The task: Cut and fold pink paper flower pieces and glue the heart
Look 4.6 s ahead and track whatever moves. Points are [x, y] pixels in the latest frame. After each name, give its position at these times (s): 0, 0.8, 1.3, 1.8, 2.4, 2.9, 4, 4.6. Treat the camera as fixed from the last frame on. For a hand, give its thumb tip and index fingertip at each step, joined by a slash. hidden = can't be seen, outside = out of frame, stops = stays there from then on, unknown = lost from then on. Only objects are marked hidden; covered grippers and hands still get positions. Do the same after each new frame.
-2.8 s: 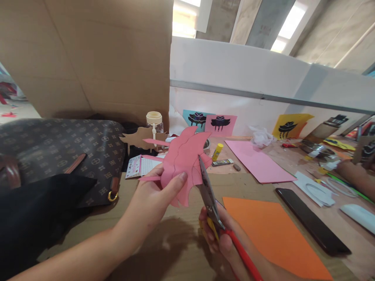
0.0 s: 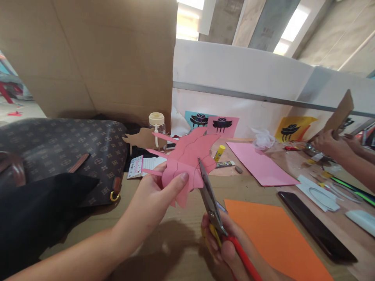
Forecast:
pink paper cutout: [187, 162] [189, 161] [189, 161] [190, 163] [191, 164] [191, 164] [191, 168] [192, 168]
left hand: [188, 170]/[188, 181] [189, 168]/[190, 179] [188, 168]/[189, 180] [189, 170]/[185, 183] [190, 174]/[183, 188] [191, 174]/[188, 185] [192, 177]/[190, 181] [191, 179]/[190, 182]

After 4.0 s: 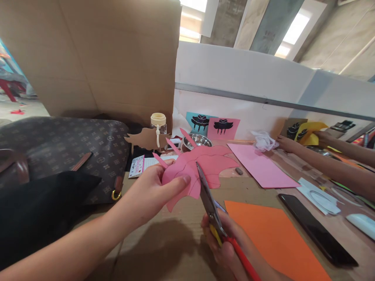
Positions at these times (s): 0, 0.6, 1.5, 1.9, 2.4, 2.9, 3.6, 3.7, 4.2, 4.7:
pink paper cutout: [193, 168] [193, 168] [168, 143] [198, 168] [208, 211] [205, 200] [195, 221] [201, 225] [199, 244] [190, 234]
scissors with red and yellow handles: [214, 217] [214, 217] [239, 201] [249, 195] [250, 187] [239, 179] [226, 194] [225, 197] [230, 204] [219, 206]
left hand: [194, 177]/[191, 181] [193, 179]/[192, 182] [165, 139]/[159, 141] [195, 169]/[190, 169] [209, 200]/[207, 199] [202, 186]/[197, 165] [201, 199]/[205, 190] [201, 210]/[214, 206] [190, 226]/[213, 218] [193, 214]/[209, 196]
right hand: [220, 244]/[201, 231] [212, 247]/[200, 232] unknown

